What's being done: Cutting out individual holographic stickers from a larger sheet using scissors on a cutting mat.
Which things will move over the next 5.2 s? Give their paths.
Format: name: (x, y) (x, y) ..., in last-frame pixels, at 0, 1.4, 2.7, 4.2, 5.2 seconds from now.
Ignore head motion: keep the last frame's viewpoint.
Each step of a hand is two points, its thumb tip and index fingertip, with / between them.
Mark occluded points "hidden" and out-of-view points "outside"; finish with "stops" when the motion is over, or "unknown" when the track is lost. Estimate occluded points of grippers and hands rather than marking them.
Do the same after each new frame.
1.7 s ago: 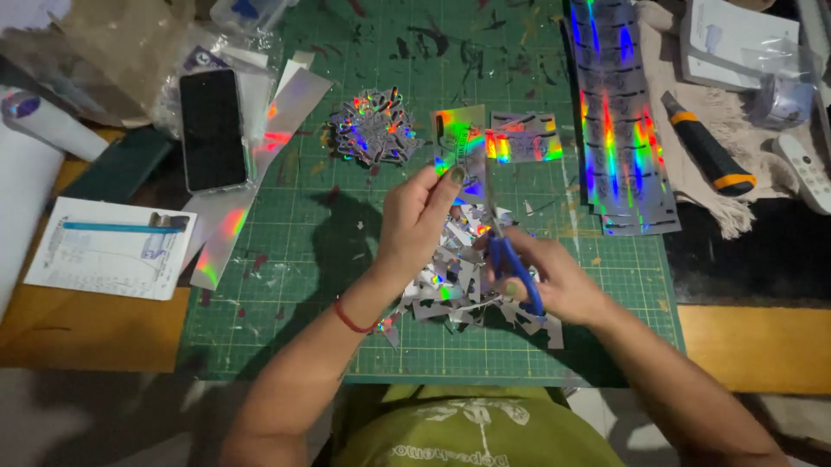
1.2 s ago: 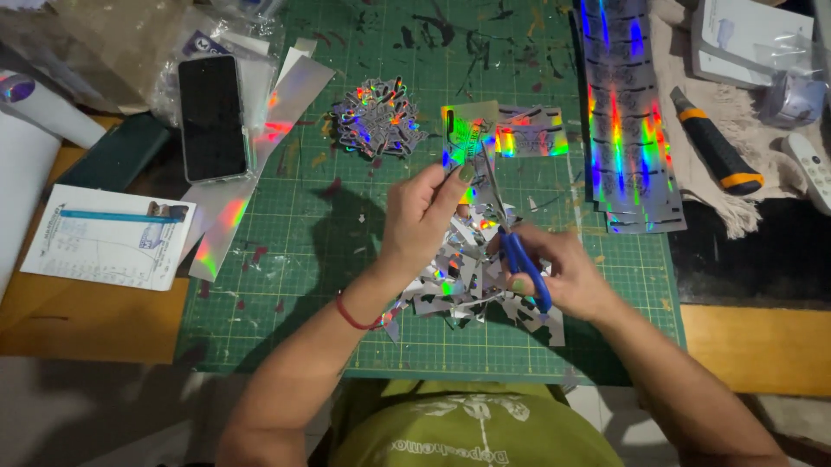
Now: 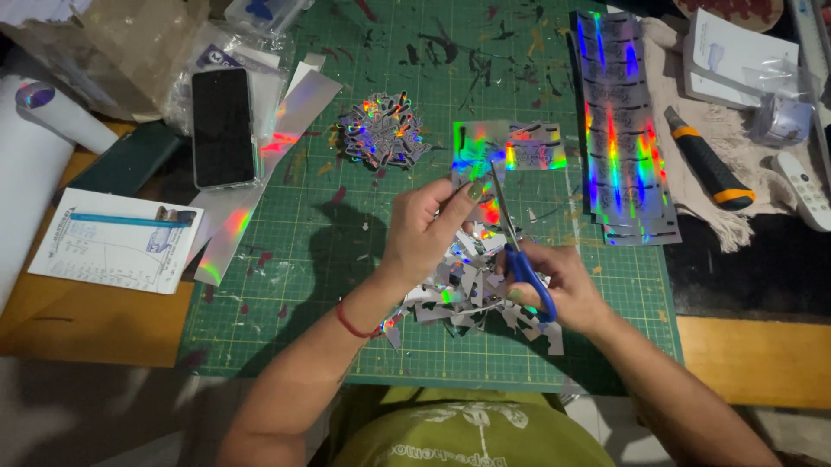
blue-handled scissors: (512, 246) (521, 246) (510, 256) (530, 244) (531, 247)
holographic sticker piece with logo: (479, 163) (519, 173) (526, 200) (518, 181) (509, 218)
left hand: (478, 189)/(473, 227) (485, 201)/(483, 225) (477, 199)/(478, 215) (508, 226)/(498, 256) (503, 237)/(495, 257)
right hand: (500, 293)/(500, 277) (500, 296)/(503, 277) (501, 304)/(500, 286) (522, 302)/(503, 277) (527, 300)/(511, 287)

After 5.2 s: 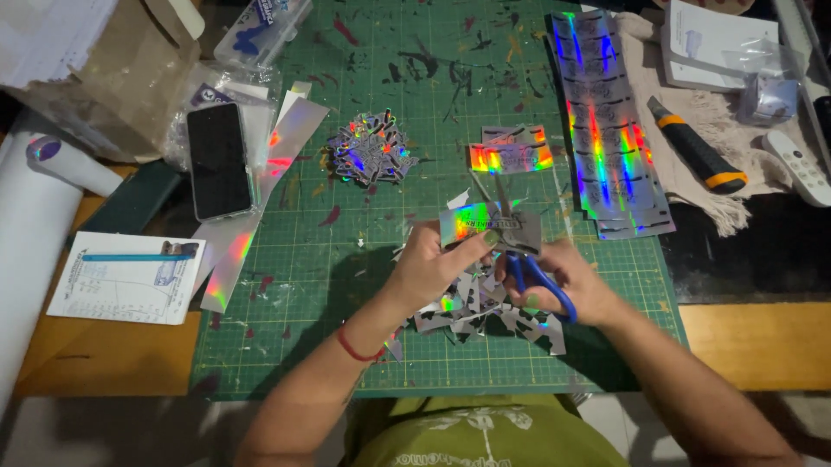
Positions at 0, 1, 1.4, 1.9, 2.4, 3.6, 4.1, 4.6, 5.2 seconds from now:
blue-handled scissors: (515, 252) (512, 253) (512, 249) (512, 248) (508, 250) (501, 261) (506, 260) (516, 254) (515, 254)
holographic sticker piece with logo: (491, 226) (494, 227) (491, 222) (482, 213) (470, 209) (469, 218) (475, 220) (498, 234) (483, 221)
left hand: (487, 244)/(481, 265) (493, 242)/(491, 266) (482, 242)/(470, 263) (467, 223)/(460, 253) (457, 208)/(452, 236) (463, 205)/(440, 235) (473, 211)/(453, 243) (492, 238)/(482, 263) (477, 218)/(463, 243)
right hand: (514, 305)/(501, 292) (500, 304)/(490, 292) (506, 299)/(496, 285) (504, 298)/(500, 284) (496, 300)/(500, 289) (496, 311)/(496, 298) (498, 310)/(494, 297) (517, 305)/(492, 280) (510, 301)/(499, 284)

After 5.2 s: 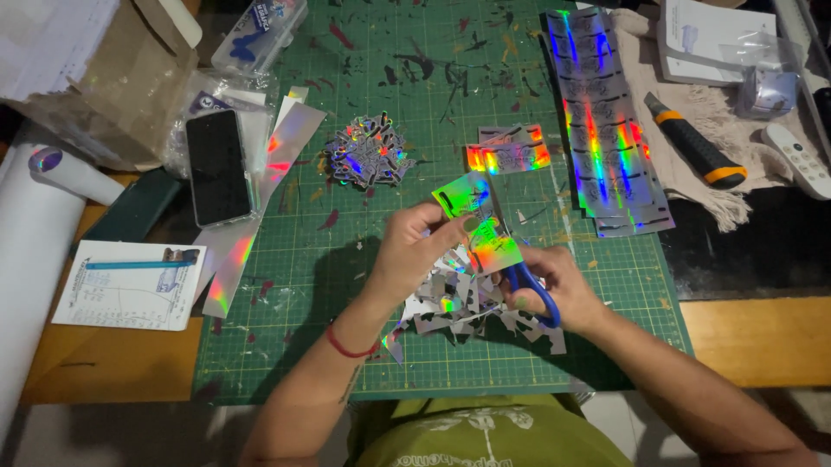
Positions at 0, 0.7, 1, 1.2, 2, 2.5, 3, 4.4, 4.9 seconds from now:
blue-handled scissors: (512, 256) (508, 259) (509, 256) (508, 253) (497, 260) (491, 269) (493, 270) (514, 256) (519, 268)
holographic sticker piece with logo: (478, 223) (472, 231) (473, 224) (474, 217) (474, 222) (460, 231) (464, 234) (498, 234) (486, 237)
left hand: (472, 221)/(459, 245) (469, 217)/(444, 249) (467, 218)/(445, 241) (462, 213)/(456, 228) (453, 208)/(453, 228) (442, 218)/(439, 234) (448, 223)/(445, 236) (485, 242)/(475, 261) (468, 227)/(465, 235)
right hand: (507, 303)/(497, 286) (502, 309)/(498, 294) (504, 306)/(497, 289) (502, 306)/(495, 287) (491, 312)/(479, 289) (489, 321)/(492, 304) (490, 321)/(493, 304) (506, 309)/(499, 296) (501, 309)/(506, 298)

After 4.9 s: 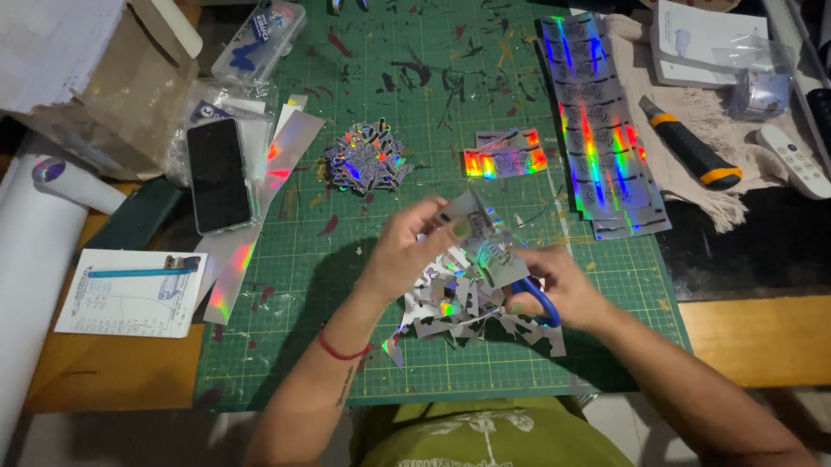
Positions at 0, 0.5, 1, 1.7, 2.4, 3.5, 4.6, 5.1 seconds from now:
blue-handled scissors: (517, 270) (510, 260) (511, 256) (510, 261) (509, 261) (517, 234) (567, 202) (534, 230)
holographic sticker piece with logo: (483, 239) (514, 241) (521, 231) (500, 243) (488, 247) (479, 281) (491, 231) (463, 209)
left hand: (465, 229)/(463, 237) (480, 237)/(475, 257) (485, 245)/(483, 269) (464, 216)/(463, 242) (457, 218)/(449, 239) (468, 246)/(458, 256) (494, 265)/(501, 242) (471, 228)/(478, 252)
right hand: (499, 310)/(504, 299) (500, 301)/(480, 286) (493, 313)/(498, 303) (502, 306)/(497, 294) (504, 308)/(504, 298) (502, 273)/(501, 280) (534, 235)/(534, 236) (507, 258)/(507, 255)

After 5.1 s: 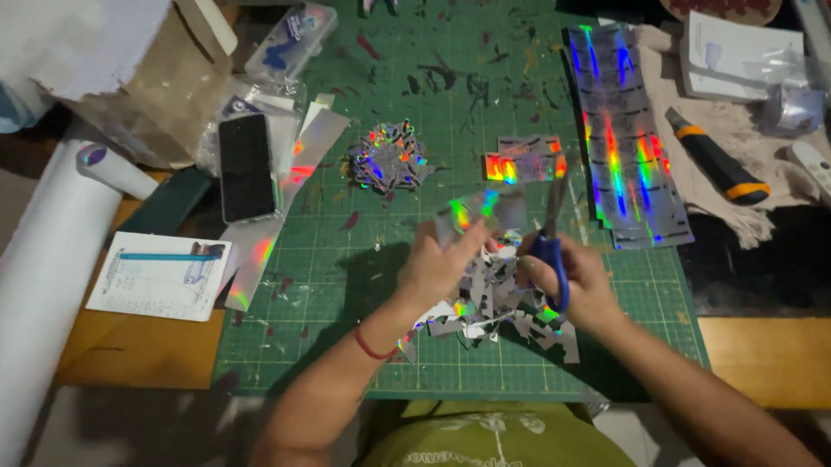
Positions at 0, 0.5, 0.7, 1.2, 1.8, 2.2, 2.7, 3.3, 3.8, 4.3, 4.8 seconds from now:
blue-handled scissors: (548, 237) (507, 262) (509, 257) (512, 259) (518, 256) (519, 255) (519, 254) (516, 260) (519, 256) (538, 244) (538, 244)
holographic sticker piece with logo: (479, 214) (462, 214) (464, 219) (471, 218) (479, 218) (480, 220) (480, 219) (470, 212) (470, 211) (497, 216) (504, 216)
left hand: (486, 232)/(492, 256) (478, 216)/(487, 236) (486, 225)/(492, 240) (479, 230)/(480, 248) (490, 232)/(508, 243) (485, 231)/(507, 241) (491, 237)/(509, 242) (485, 221)/(497, 232) (485, 220)/(494, 229) (486, 234)/(482, 255) (493, 232)/(477, 260)
right hand: (520, 264)/(520, 261) (494, 307)/(486, 286) (493, 302)/(492, 288) (500, 305)/(491, 286) (497, 300)/(491, 284) (500, 303)/(494, 287) (505, 303)/(491, 283) (506, 305)/(501, 289) (510, 301)/(512, 290) (528, 290)/(509, 281) (535, 297)/(508, 283)

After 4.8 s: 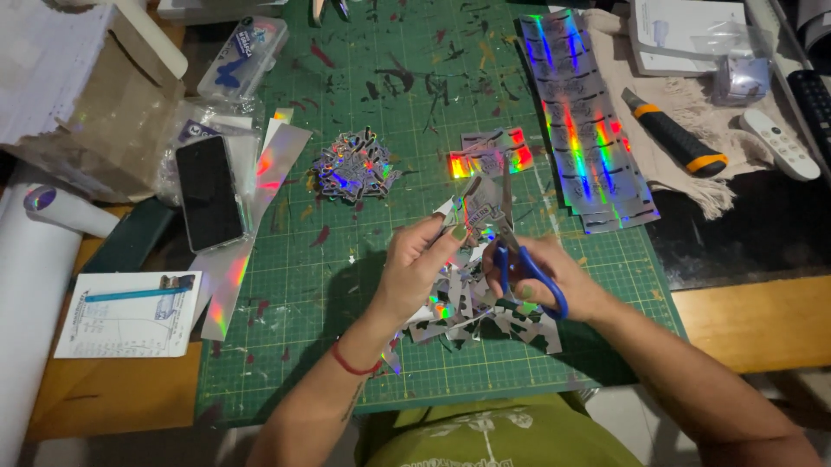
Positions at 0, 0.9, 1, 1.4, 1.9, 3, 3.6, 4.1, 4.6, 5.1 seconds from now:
blue-handled scissors: (509, 239) (508, 237) (508, 237) (503, 243) (486, 258) (486, 265) (505, 241) (503, 242) (500, 252) (490, 262)
holographic sticker piece with logo: (473, 214) (466, 207) (464, 208) (448, 200) (430, 204) (431, 211) (463, 216) (461, 217) (449, 219) (439, 233)
left hand: (463, 231)/(450, 260) (466, 228)/(463, 255) (459, 221)/(465, 241) (439, 214)/(440, 214) (419, 197)/(415, 224) (423, 208)/(417, 234) (459, 226)/(452, 247) (458, 226)/(446, 253) (438, 228)/(430, 244) (435, 225)/(440, 228)
right hand: (509, 293)/(484, 280) (498, 288)/(494, 276) (499, 289)/(494, 277) (493, 292)/(496, 282) (482, 308)/(490, 297) (481, 310)/(488, 299) (506, 294)/(481, 283) (504, 293)/(484, 281) (498, 304)/(495, 292) (487, 307)/(497, 294)

